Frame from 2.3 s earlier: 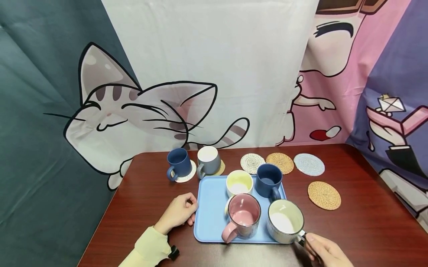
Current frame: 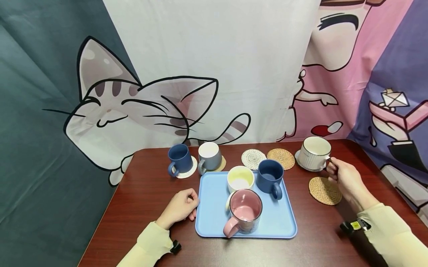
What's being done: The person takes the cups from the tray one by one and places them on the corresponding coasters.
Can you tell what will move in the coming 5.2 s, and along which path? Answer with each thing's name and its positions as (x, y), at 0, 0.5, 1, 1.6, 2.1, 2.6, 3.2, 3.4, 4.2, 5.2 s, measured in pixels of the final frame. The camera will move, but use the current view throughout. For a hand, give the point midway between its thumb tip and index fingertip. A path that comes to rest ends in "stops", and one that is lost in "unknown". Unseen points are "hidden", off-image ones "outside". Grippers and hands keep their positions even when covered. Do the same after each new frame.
right hand: (334, 163) (335, 159) (336, 160) (332, 160) (333, 159) (339, 155) (298, 175) (285, 184) (274, 193) (283, 191)

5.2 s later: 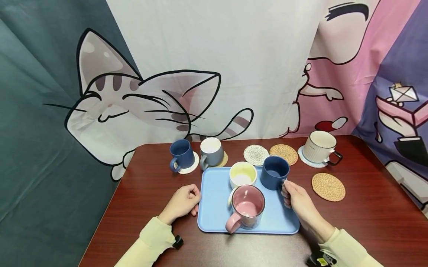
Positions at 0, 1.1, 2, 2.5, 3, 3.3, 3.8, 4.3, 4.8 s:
large dark blue mug: (275, 173) (315, 175) (336, 179) stops
right hand: (286, 187) (332, 191) (350, 193) (354, 195) (352, 194) (359, 191) (352, 190) (304, 206) (261, 233)

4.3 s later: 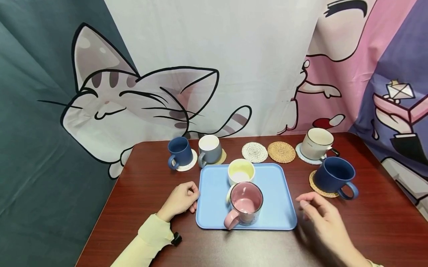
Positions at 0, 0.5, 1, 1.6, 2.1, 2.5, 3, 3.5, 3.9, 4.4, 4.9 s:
pink patterned mug: (245, 203) (245, 203) (245, 203) (246, 203) (248, 203) (254, 205) (260, 202) (263, 200) (262, 199) (263, 199) (264, 196)
right hand: (302, 202) (259, 229) (235, 238) (221, 229) (228, 234) (249, 239) (274, 228) (284, 213) (287, 213) (286, 211) (285, 206)

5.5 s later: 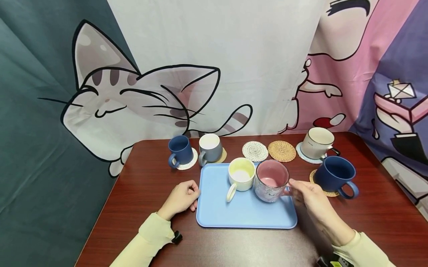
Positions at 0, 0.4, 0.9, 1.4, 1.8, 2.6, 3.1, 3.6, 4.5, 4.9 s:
pink patterned mug: (272, 180) (275, 165) (278, 150) (284, 143) (287, 140) stops
right hand: (289, 187) (290, 169) (292, 156) (296, 147) (298, 145) (300, 147) (302, 146) (303, 146) (263, 181) (240, 196)

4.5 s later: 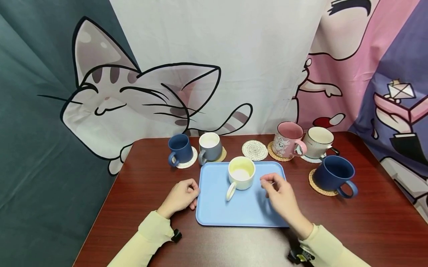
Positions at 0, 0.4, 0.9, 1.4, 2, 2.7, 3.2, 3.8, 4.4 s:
pale yellow cup: (241, 173) (241, 173) (241, 173) (242, 173) (247, 172) (252, 173) (252, 172) (250, 170) (252, 154)
right hand: (262, 180) (240, 194) (224, 196) (228, 196) (244, 196) (264, 192) (267, 188) (267, 185) (269, 168)

